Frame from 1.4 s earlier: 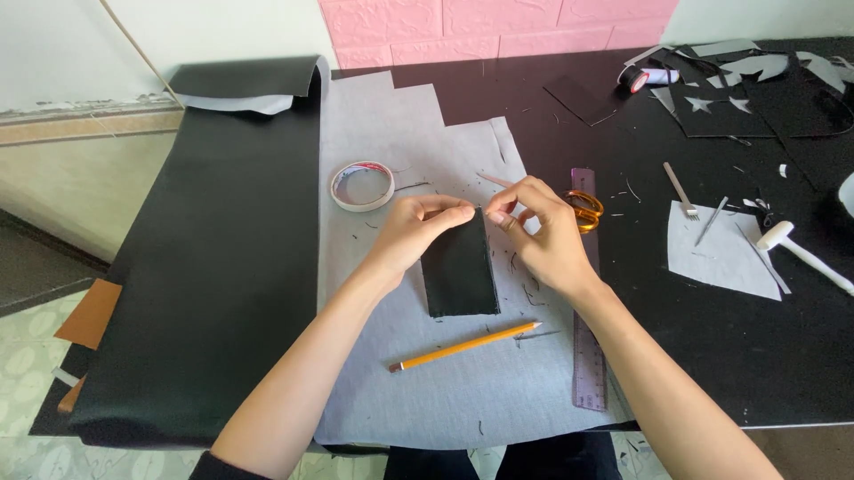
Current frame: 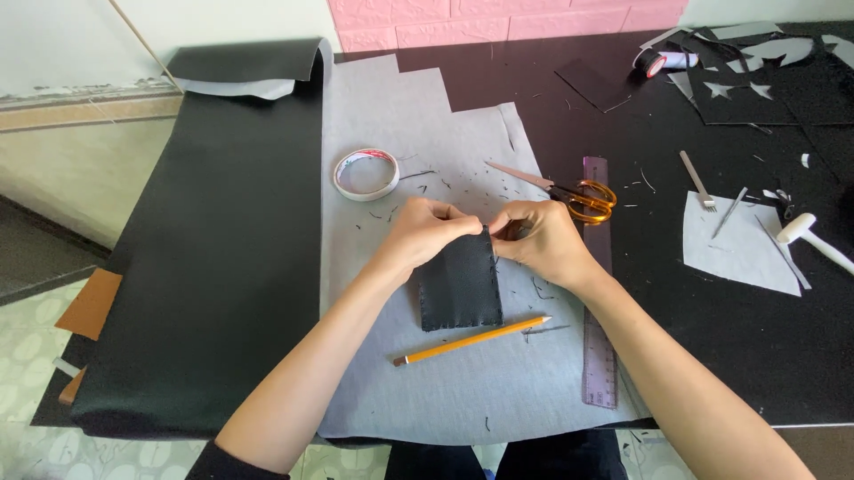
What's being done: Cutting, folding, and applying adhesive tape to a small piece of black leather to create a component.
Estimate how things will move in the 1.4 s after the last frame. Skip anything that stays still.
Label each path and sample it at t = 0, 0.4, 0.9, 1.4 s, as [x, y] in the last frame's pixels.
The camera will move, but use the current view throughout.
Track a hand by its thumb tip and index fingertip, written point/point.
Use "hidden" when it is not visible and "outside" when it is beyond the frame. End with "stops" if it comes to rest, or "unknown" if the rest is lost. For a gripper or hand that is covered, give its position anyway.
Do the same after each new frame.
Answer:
right hand: [477, 245]/[481, 237] [480, 244]/[480, 233] [489, 222]/[483, 222] [484, 225]/[481, 229]

